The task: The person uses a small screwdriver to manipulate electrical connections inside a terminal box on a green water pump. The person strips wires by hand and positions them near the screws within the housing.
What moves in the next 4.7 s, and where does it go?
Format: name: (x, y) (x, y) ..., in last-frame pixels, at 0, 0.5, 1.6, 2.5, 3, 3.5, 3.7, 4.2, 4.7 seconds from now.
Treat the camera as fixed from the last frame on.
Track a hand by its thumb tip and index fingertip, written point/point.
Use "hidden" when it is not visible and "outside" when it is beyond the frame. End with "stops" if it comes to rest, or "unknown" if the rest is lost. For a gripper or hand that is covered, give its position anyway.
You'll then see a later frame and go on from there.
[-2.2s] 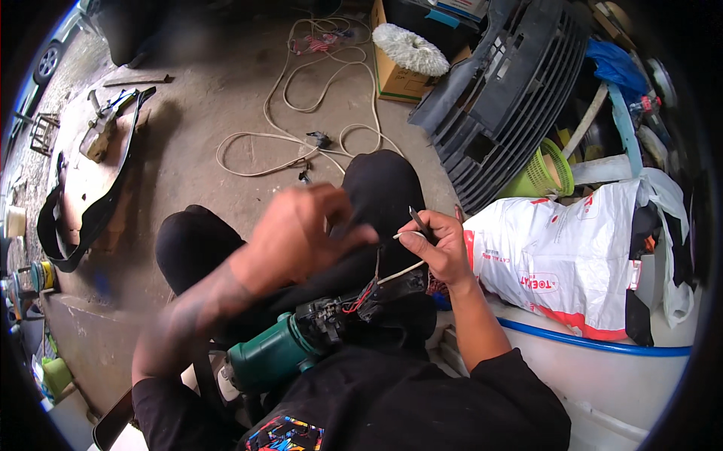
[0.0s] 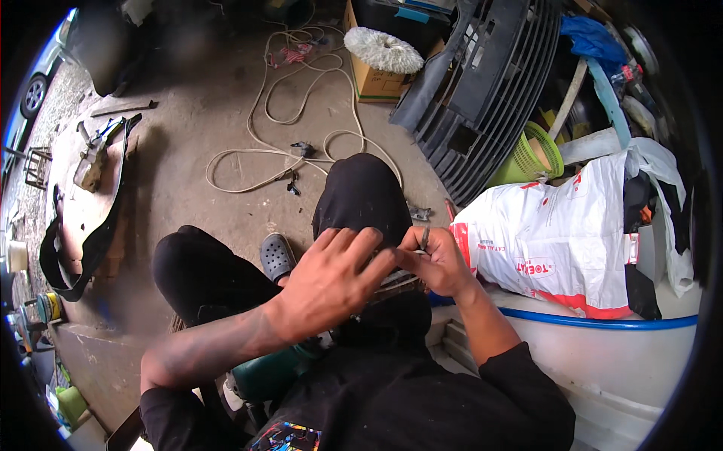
small screwdriver: (425, 239) (419, 238) (430, 295) (431, 251) (416, 236) (435, 245) (440, 251) (430, 242) (433, 240)
strip of black electrical tape: hidden hidden (353, 244) hidden hidden (269, 230) stops
left hand: (375, 280)/(385, 252) (389, 289)/(390, 246) (322, 222)/(322, 221) (236, 188)/(233, 175) (238, 197)/(239, 188) (369, 264)/(372, 246) (384, 276)/(389, 261) (368, 261)/(380, 254) (393, 279)/(387, 261)
right hand: (394, 257)/(403, 263) (389, 256)/(401, 263) (390, 273)/(399, 269) (407, 257)/(408, 250) (394, 245)/(401, 251) (406, 255)/(407, 254) (410, 257)/(412, 258) (405, 246)/(405, 254) (407, 252)/(408, 255)

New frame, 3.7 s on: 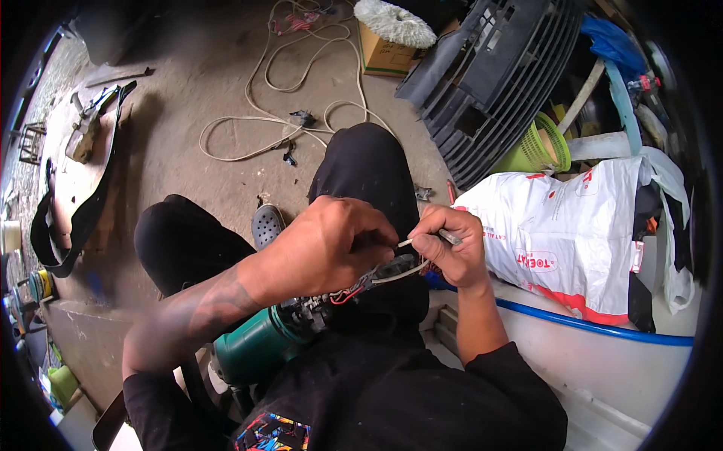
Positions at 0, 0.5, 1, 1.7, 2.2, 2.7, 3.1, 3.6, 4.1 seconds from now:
small screwdriver: (446, 236) (436, 224) (439, 222) (448, 253) (418, 247) (428, 229) (430, 275) (430, 254) (399, 304)
white electrical wire: (407, 273) (402, 264) (408, 269) (400, 274) (397, 273) (400, 274) (396, 277) (395, 276) (384, 285)
left hand: (384, 258)/(390, 242) (367, 241)/(382, 234) (393, 262)/(387, 242) (377, 256)/(370, 252) (381, 245)/(380, 234) (369, 252)/(381, 236) (374, 246)/(370, 235) (358, 258)/(370, 235) (362, 277)/(350, 269)
right hand: (414, 239)/(415, 240) (408, 227)/(407, 235) (411, 233)/(411, 236) (401, 252)/(401, 247) (397, 245)/(397, 239) (404, 237)/(398, 253) (397, 253)/(397, 246) (393, 253)/(393, 244) (389, 259)/(382, 253)

